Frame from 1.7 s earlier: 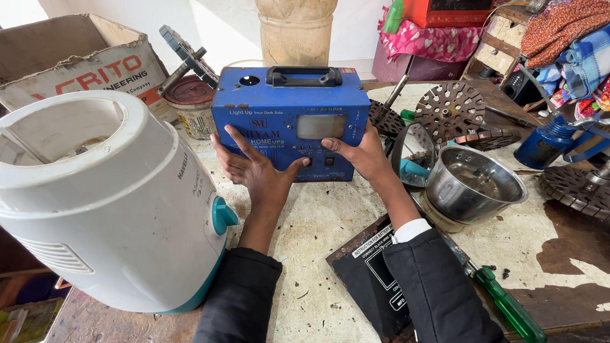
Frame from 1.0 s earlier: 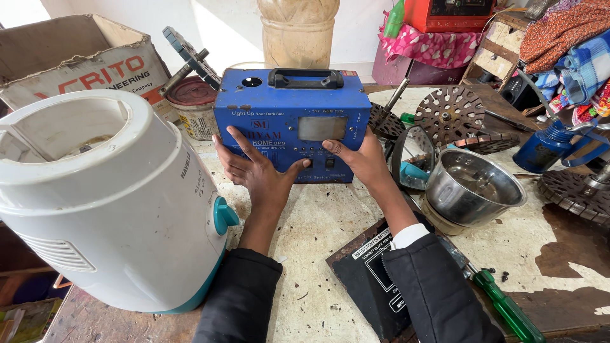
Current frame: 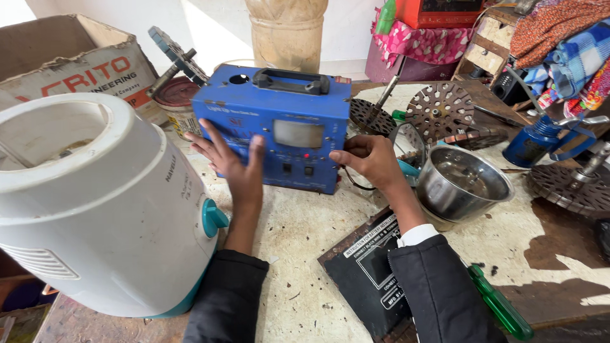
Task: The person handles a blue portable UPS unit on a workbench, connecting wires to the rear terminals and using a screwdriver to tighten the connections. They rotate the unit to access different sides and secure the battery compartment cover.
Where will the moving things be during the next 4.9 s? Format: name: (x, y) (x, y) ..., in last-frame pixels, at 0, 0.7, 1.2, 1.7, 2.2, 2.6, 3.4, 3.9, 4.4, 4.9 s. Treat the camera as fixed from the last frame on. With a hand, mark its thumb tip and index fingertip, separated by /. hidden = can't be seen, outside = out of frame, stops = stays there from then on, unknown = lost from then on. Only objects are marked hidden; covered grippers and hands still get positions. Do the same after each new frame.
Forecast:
blue portable UPS unit: (274, 129) (269, 126) (262, 126) (256, 128) (257, 126) (263, 127) (262, 123) (260, 124) (257, 122) (252, 122)
left hand: (263, 138)/(200, 122) (301, 168)/(219, 140) (260, 145)/(204, 125) (222, 138)/(206, 127) (222, 136)/(207, 126) (230, 137)/(213, 127) (229, 134)/(213, 124) (224, 136)/(209, 124) (223, 133)/(208, 122) (218, 133)/(203, 123)
right hand: (336, 155)/(341, 153) (348, 152)/(350, 125) (335, 120)/(326, 127) (314, 145)/(313, 145) (302, 186)/(298, 152) (311, 182)/(313, 154) (310, 181)/(308, 160) (310, 186)/(311, 171) (302, 181)/(312, 162) (295, 176)/(301, 158)

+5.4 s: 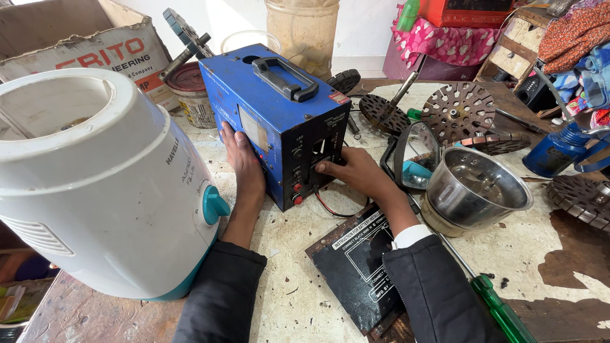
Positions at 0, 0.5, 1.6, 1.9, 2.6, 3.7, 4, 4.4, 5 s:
small red fuse cap: (297, 200) (297, 200) hidden hidden hidden (315, 201) stops
left hand: (238, 135)/(223, 123) (273, 143)/(231, 134) (273, 142)/(223, 125) (282, 145)/(224, 127) (280, 144)/(225, 125) (278, 147)/(221, 128) stops
right hand: (318, 168)/(327, 166) (337, 153)/(342, 140) (319, 187)/(345, 114) (320, 188)/(347, 116) (327, 200)/(346, 122) (324, 201)/(330, 206) (324, 199)/(327, 203) (329, 201)/(331, 200) (324, 196)/(326, 202)

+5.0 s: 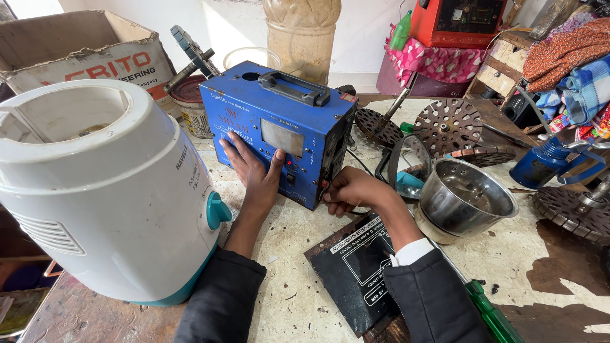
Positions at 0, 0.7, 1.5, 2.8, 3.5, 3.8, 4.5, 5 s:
blue portable UPS unit: (277, 131) (277, 131) (276, 128) (267, 120) (272, 113) (269, 112) stops
small red fuse cap: (324, 195) (325, 196) (318, 194) (311, 187) (309, 176) (308, 175) stops
left hand: (282, 151)/(230, 134) (283, 151)/(231, 133) (275, 142)/(226, 124) (310, 189)/(248, 133) (306, 184)/(255, 129) (306, 185)/(254, 131) (303, 187)/(253, 130) (301, 187)/(252, 132)
right hand: (326, 197)/(328, 203) (327, 199)/(330, 205) (324, 203)/(327, 204) (311, 194)/(313, 187) (311, 177)/(311, 182) (309, 182)/(315, 176) (305, 175)/(312, 187) (304, 175)/(309, 184)

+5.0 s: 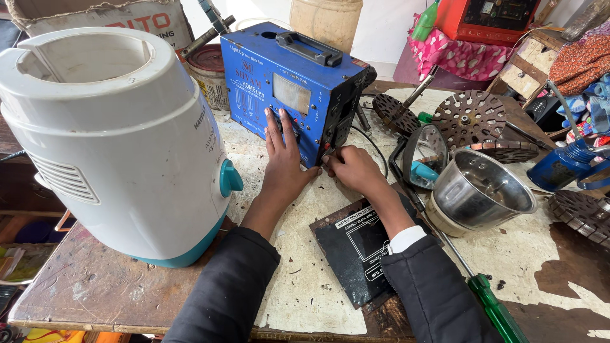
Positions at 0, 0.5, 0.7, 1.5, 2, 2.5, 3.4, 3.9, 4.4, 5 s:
left hand: (324, 172)/(279, 110) (322, 173)/(278, 110) (322, 173)/(278, 110) (320, 172)/(277, 110) (324, 171)/(280, 108) (319, 172)/(278, 109) (319, 174)/(278, 110) (316, 171)/(274, 107) (316, 166)/(273, 112) (290, 134)/(275, 119)
right hand: (327, 159)/(331, 169) (326, 161)/(332, 168) (327, 165)/(332, 158) (321, 157)/(331, 162) (323, 165)/(335, 161) (323, 164)/(334, 151) (326, 168)/(336, 150) (326, 168)/(334, 156) (321, 168)/(334, 161) (323, 165)/(328, 159)

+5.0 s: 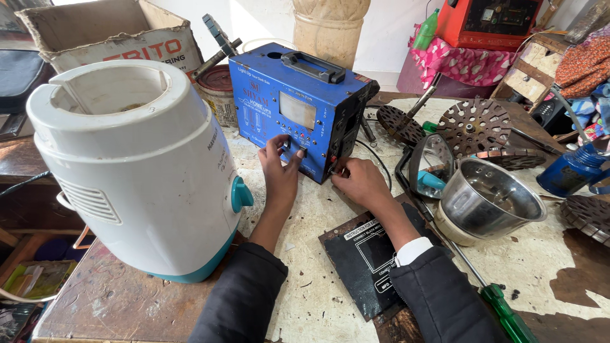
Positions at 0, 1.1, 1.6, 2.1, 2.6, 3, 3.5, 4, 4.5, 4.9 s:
small red fuse cap: (336, 171) (330, 159) (335, 160) (346, 168) (357, 177) (357, 177) (357, 177) hidden hidden hidden
small glass fuse: hidden (324, 157) (325, 159) (341, 165) (335, 154) stops
left hand: (301, 150)/(286, 136) (324, 159)/(326, 146) (319, 154)/(323, 151) (330, 160)/(337, 159) (328, 156)/(331, 151) (327, 156)/(330, 154) (328, 157)/(328, 151) (330, 158)/(330, 150) (326, 155)/(326, 149) (325, 154)/(326, 150)
right hand: (334, 179)/(339, 173) (337, 158)/(327, 164) (338, 158)/(330, 159) (354, 179)/(357, 166) (344, 154)/(337, 153) (344, 151)/(338, 149) (337, 158)/(332, 154) (336, 158)/(330, 155) (337, 156)/(334, 148) (333, 158)/(331, 148)

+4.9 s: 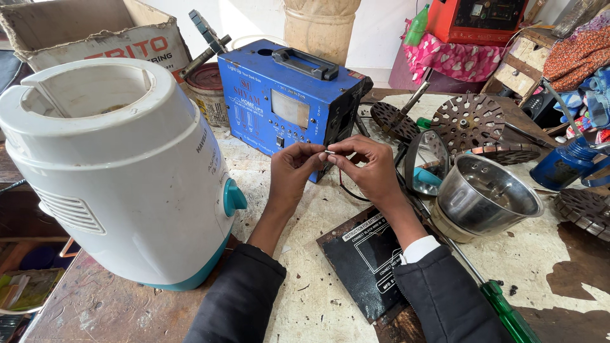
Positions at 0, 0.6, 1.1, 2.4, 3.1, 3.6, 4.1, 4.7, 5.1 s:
left hand: (322, 155)/(323, 150) (326, 158)/(327, 155) (322, 152)/(322, 146) (316, 145)/(319, 149) (305, 146)/(305, 155) (309, 152)/(306, 157) (306, 154)/(298, 152) (298, 155)/(276, 145) (298, 158)/(275, 143)
right hand: (331, 158)/(329, 149) (327, 161)/(326, 152) (333, 153)/(323, 150) (343, 149)/(334, 157) (335, 176)/(339, 178) (331, 178)/(340, 177) (332, 177)/(334, 174) (335, 173)/(330, 168) (335, 172)/(333, 169)

